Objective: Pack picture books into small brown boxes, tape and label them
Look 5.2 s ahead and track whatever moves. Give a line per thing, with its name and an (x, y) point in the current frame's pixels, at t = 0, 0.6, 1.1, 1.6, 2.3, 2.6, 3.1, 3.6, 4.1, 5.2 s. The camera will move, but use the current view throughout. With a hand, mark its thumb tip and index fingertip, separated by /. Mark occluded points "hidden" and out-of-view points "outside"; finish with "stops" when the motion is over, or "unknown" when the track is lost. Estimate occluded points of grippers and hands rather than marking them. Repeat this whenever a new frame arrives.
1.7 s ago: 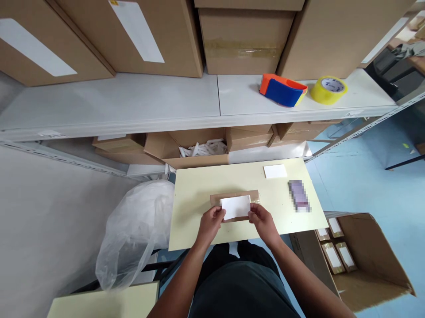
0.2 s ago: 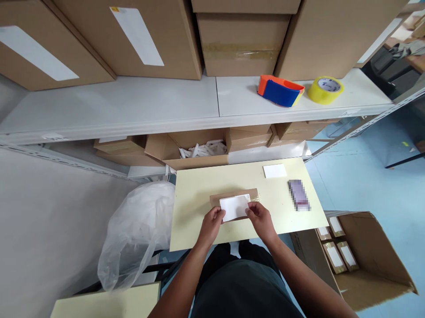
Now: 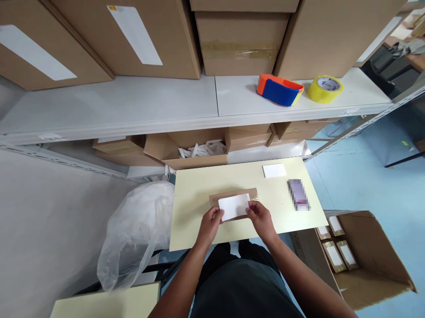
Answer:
small brown cardboard box: (234, 202) (234, 202) (234, 202) (234, 202) (234, 202) (234, 202) (234, 202) (234, 202) (232, 201) (273, 218)
white adhesive label: (234, 207) (234, 205) (235, 205) (235, 206) (236, 206) (236, 205) (236, 205) (236, 205) (235, 201) (412, 254)
left hand: (225, 209)/(225, 214) (227, 209)/(226, 212) (226, 210)/(226, 211) (224, 212)/(226, 211) (238, 229)/(242, 210) (231, 230)/(238, 211) (220, 229)/(227, 209) (232, 218)/(235, 197) (234, 221)/(234, 201) (310, 241)/(287, 211)
right hand: (247, 208)/(246, 206) (246, 207)/(244, 205) (250, 210)/(248, 203) (234, 224)/(233, 204) (244, 224)/(239, 207) (253, 222)/(246, 205) (251, 227)/(242, 210) (238, 218)/(235, 198) (241, 219)/(240, 198) (345, 269)/(363, 254)

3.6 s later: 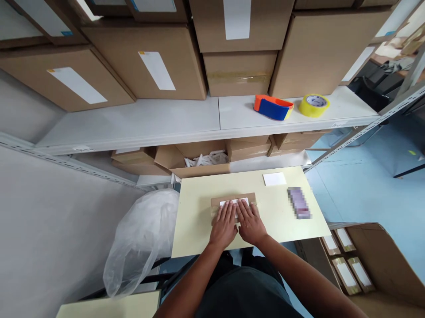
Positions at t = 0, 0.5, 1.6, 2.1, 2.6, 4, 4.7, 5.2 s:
small brown cardboard box: (234, 207) (234, 208) (275, 227) (322, 273) (362, 242) stops
white adhesive label: (234, 204) (234, 204) (398, 253) hidden hidden hidden hidden hidden
left hand: (233, 224)/(236, 203) (235, 227)/(235, 207) (308, 246)/(285, 216) (376, 277)/(373, 264) outside/(420, 248) (241, 226)/(237, 217) (236, 239)/(238, 222) (227, 248)/(224, 232)
right hand: (239, 225)/(236, 204) (242, 225)/(240, 204) (344, 276)/(363, 261) outside outside (277, 225)/(278, 218) (269, 241)/(271, 225) (272, 244)/(272, 227)

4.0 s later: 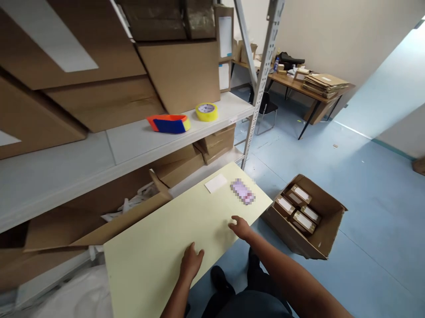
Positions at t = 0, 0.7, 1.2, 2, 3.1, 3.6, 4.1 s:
left hand: (200, 249)/(194, 242) (202, 266)/(198, 247) (194, 284)/(185, 270) (190, 286)/(183, 275) unknown
right hand: (230, 225)/(231, 217) (233, 243)/(230, 227) (237, 243)/(232, 228) unknown

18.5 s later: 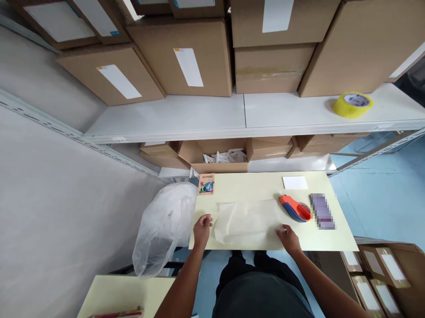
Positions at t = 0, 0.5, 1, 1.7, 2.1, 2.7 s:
small pink picture book: (207, 184) (207, 184) (207, 184) (207, 184) (206, 184) (214, 195)
left hand: (209, 216)/(210, 216) (213, 201)/(213, 203) (207, 207)/(209, 208) (209, 199)/(210, 200) (201, 188)/(200, 187) (212, 201)/(207, 201)
right hand: (277, 228)/(280, 226) (280, 231)/(283, 229) (246, 211)/(244, 209) (220, 204)/(217, 203) (241, 209)/(238, 209) (275, 221)/(280, 218)

